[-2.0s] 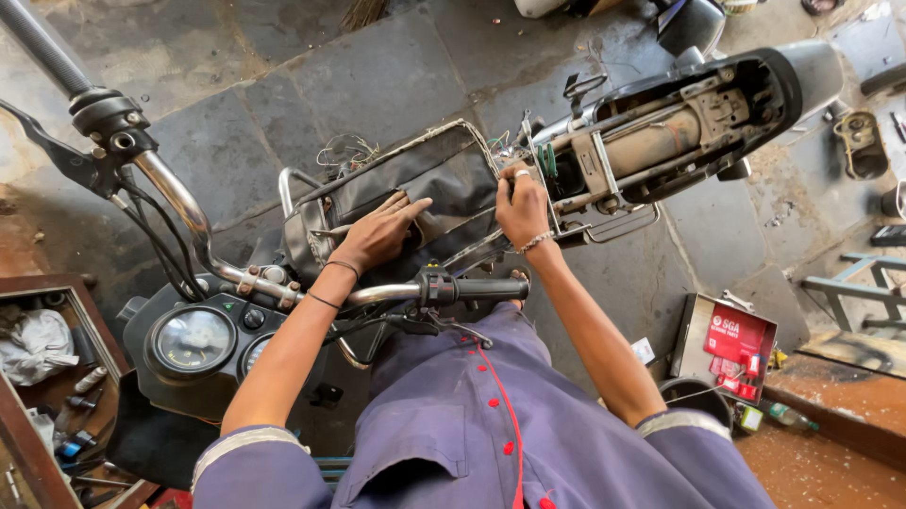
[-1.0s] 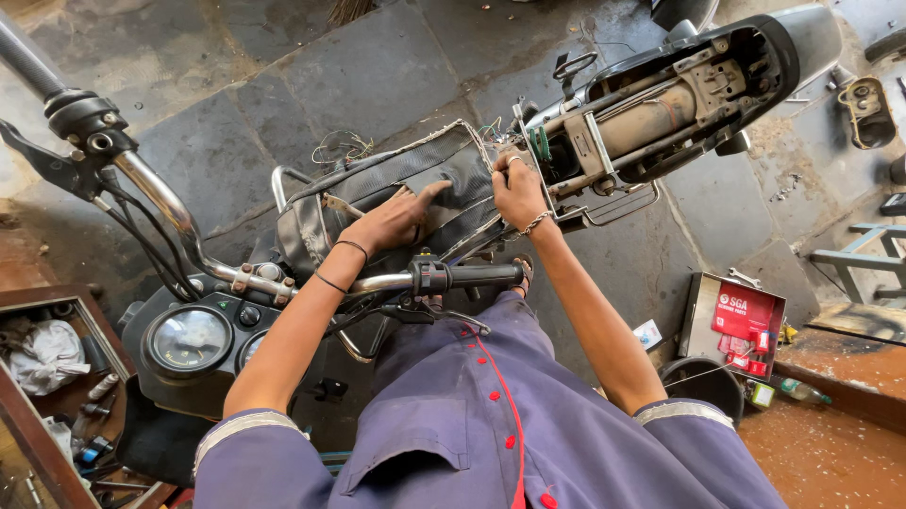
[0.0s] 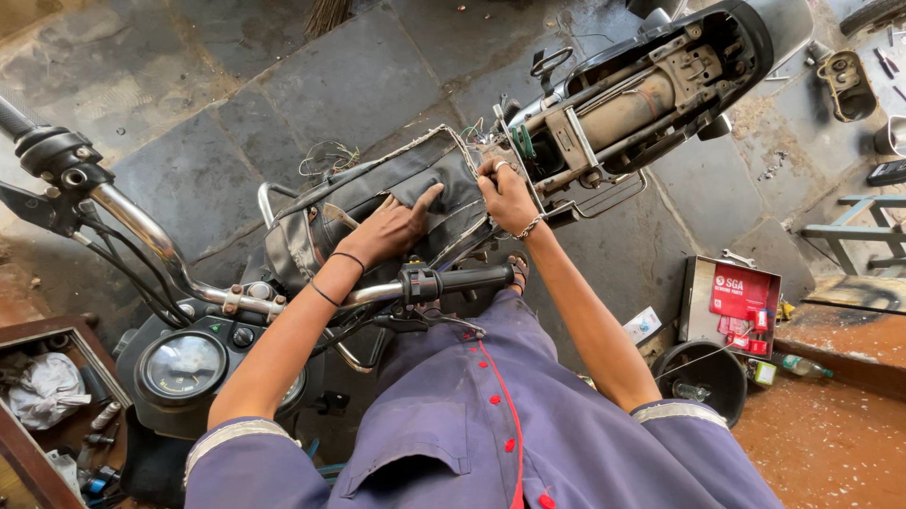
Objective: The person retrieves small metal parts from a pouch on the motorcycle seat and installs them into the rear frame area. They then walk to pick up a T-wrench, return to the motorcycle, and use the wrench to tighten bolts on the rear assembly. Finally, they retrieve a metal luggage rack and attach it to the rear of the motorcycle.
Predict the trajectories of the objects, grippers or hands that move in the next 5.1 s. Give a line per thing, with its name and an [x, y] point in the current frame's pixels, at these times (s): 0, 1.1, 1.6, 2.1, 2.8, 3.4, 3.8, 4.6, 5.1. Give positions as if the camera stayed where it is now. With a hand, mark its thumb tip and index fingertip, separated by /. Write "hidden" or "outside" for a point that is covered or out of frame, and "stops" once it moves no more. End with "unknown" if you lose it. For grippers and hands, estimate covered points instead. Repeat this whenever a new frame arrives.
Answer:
curved metal bracket: [344, 218] [391, 203] [394, 196] [404, 198] [400, 197] [388, 183] stops
left hand: [412, 229]/[432, 184] [391, 214]/[416, 181] [410, 200]/[415, 184] [419, 197]/[420, 195] [416, 197]/[419, 189] [399, 194]/[413, 180] [393, 195]/[404, 184] [395, 182]/[406, 179] [396, 185]/[407, 179]
right hand: [481, 179]/[482, 175] [477, 183]/[477, 180] [438, 209]/[429, 202] [432, 219]/[428, 211] [427, 225]/[419, 215] [412, 218]/[397, 206] [412, 224]/[405, 210] [416, 240]/[415, 225] [416, 242]/[419, 220]

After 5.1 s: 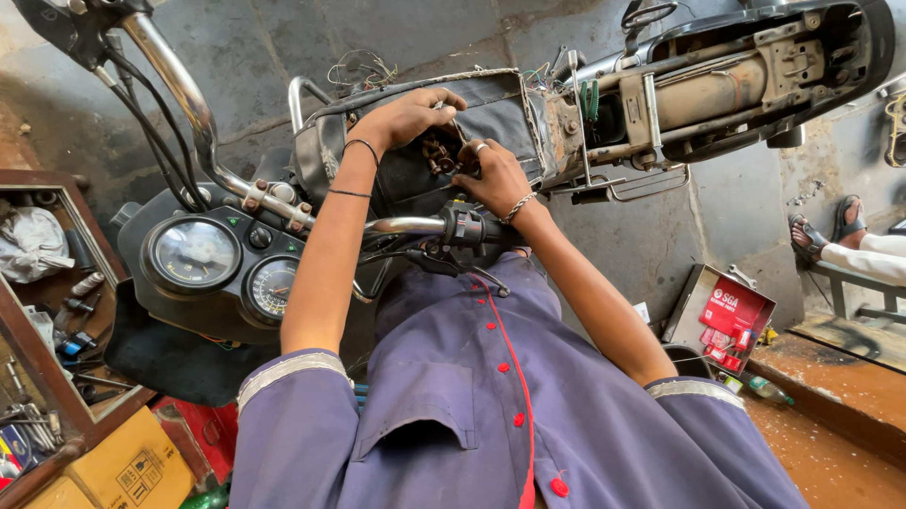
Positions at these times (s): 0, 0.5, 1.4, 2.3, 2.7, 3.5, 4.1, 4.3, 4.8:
curved metal bracket: [436, 106] [435, 104] [429, 86] [433, 87] [433, 87] [437, 88] [437, 91] [436, 92] [437, 102]
small metal bolt: hidden hidden hidden hidden hidden hidden [455, 138] [465, 142] [465, 123]
left hand: [452, 112]/[462, 109] [452, 111]/[461, 107] [444, 89]/[457, 91] [448, 92]/[452, 89] [452, 89]/[457, 89] [456, 90]/[455, 84] [457, 92]/[458, 87] [453, 100]/[455, 95] [462, 130]/[459, 122]
right hand: [456, 181]/[465, 158] [462, 166]/[463, 148] [500, 160]/[494, 150] [491, 136]/[482, 128] [488, 142]/[473, 138] [453, 146]/[449, 132] [461, 146]/[464, 137] [474, 142]/[474, 139] [469, 120]/[475, 121]

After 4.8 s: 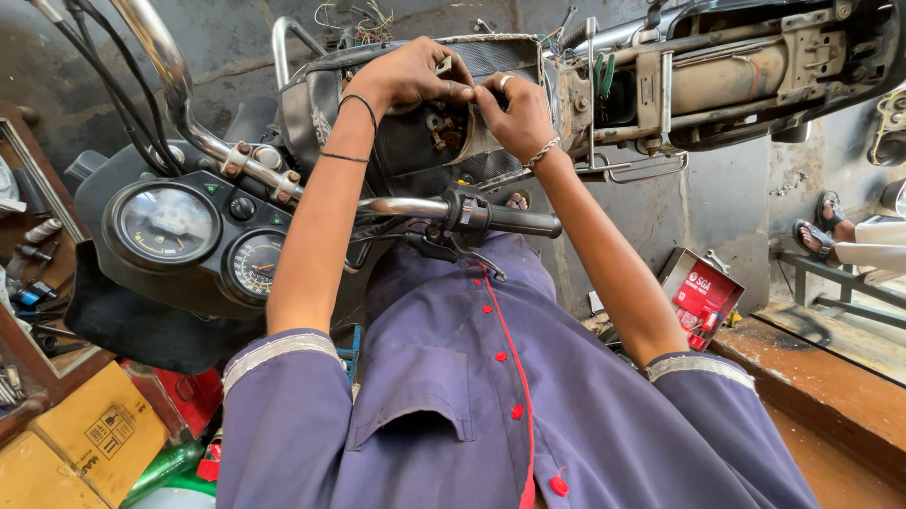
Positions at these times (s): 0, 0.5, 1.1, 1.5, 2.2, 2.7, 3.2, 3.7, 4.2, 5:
small metal bolt: [473, 92] [468, 85] [464, 75] [462, 75] hidden hidden [466, 74] stops
round metal washer: hidden hidden hidden [485, 137] hidden hidden [471, 96] [466, 87] [469, 85] [473, 82]
left hand: [469, 100]/[466, 90] [469, 83]/[465, 79] [462, 75]/[454, 80] [460, 76]/[453, 81] [463, 72]/[457, 78] [465, 72]/[462, 78] [462, 72]/[457, 74] [467, 79]/[468, 74] stops
right hand: [478, 89]/[484, 90] [472, 122]/[471, 113] [498, 133]/[495, 128] [501, 134]/[492, 128] [436, 129]/[445, 113] [428, 123]/[448, 112] [487, 92]/[478, 101] [479, 82]/[475, 91] [484, 79]/[477, 89] [478, 76]/[472, 75]

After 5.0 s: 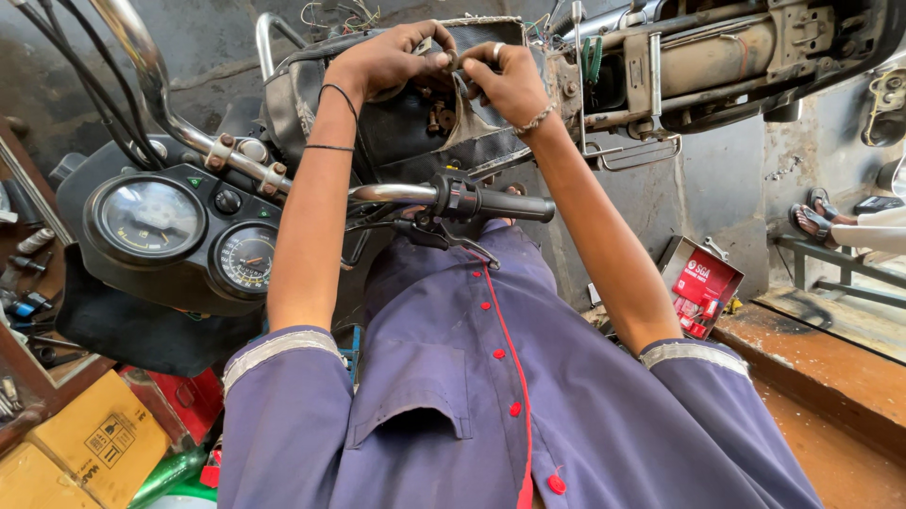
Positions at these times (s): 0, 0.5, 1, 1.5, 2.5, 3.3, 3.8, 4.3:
curved metal bracket: [422, 47] [425, 53] [423, 51] [422, 49] [422, 44] [424, 39] [420, 43] [403, 43]
left hand: [449, 61]/[453, 55] [451, 65]/[449, 58] [450, 63]/[451, 62] [451, 60]/[436, 74] [448, 53]/[445, 71] [445, 47]/[444, 62] [439, 45]/[435, 54] [416, 39]/[404, 53]
right hand: [463, 62]/[457, 62] [492, 122]/[468, 106] [452, 100]/[452, 89] [452, 77]/[460, 69] [441, 110]/[437, 101] [451, 101]/[458, 87] [475, 111]/[484, 102] [452, 95]/[473, 99]

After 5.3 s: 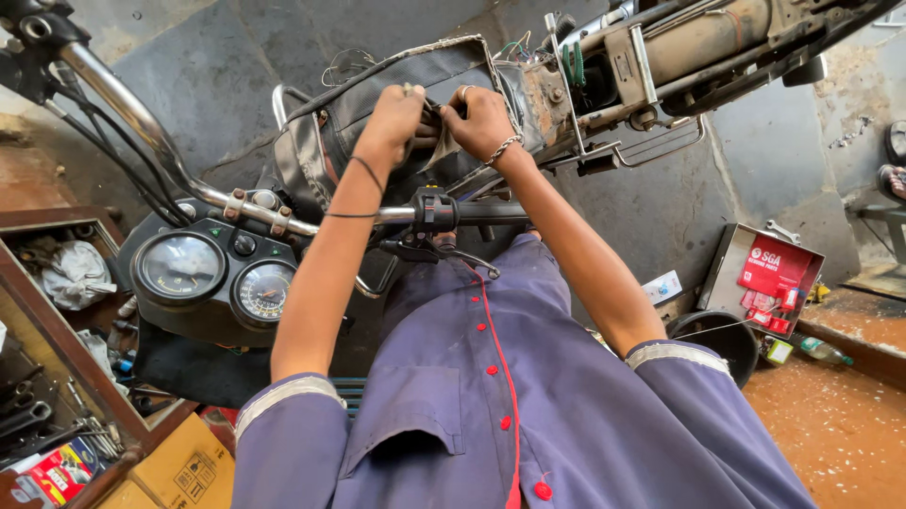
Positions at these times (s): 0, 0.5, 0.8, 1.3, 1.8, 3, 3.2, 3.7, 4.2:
curved metal bracket: [406, 91] [400, 79] [547, 133] [696, 207] [781, 242] [824, 243] [882, 201] outside hidden
small metal bolt: hidden [432, 86] [598, 136] [740, 227] [805, 249] hidden hidden hidden hidden
round metal washer: hidden [496, 124] [635, 162] [749, 225] [806, 249] hidden hidden hidden hidden
left hand: [421, 83]/[426, 97] [392, 34]/[419, 54] [584, 116]/[590, 130] [738, 231]/[734, 221] [813, 257]/[812, 245] [838, 153]/[844, 149] [807, 123]/[818, 126] [884, 106]/[875, 123] outside
right hand: [443, 110]/[453, 110] [502, 131]/[501, 111] [645, 166]/[641, 158] [753, 234]/[756, 217] [811, 270]/[803, 248] [825, 284]/[827, 268] [883, 236]/[861, 234] outside outside

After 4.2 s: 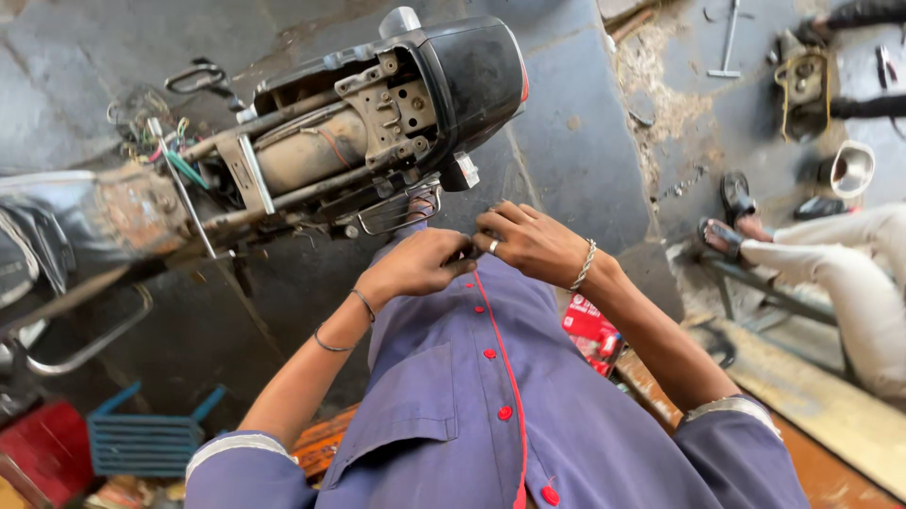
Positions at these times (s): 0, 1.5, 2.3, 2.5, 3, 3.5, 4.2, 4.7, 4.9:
curved metal bracket: hidden [383, 84] [396, 67] [398, 84] [397, 83] [405, 86] [414, 81] stops
left hand: [476, 267]/[468, 259] [403, 92]/[407, 118] [416, 77]/[415, 101] [419, 91]/[421, 109] [417, 90]/[419, 115] [426, 100]/[427, 117] [433, 101]/[425, 114] [438, 100]/[432, 106] [438, 100]/[432, 110]
right hand: [501, 250]/[479, 239] [438, 148]/[436, 137] [436, 129]/[414, 123] [443, 138]/[430, 138] [440, 136]/[429, 129] [444, 141]/[434, 138] [441, 143]/[443, 142] stops

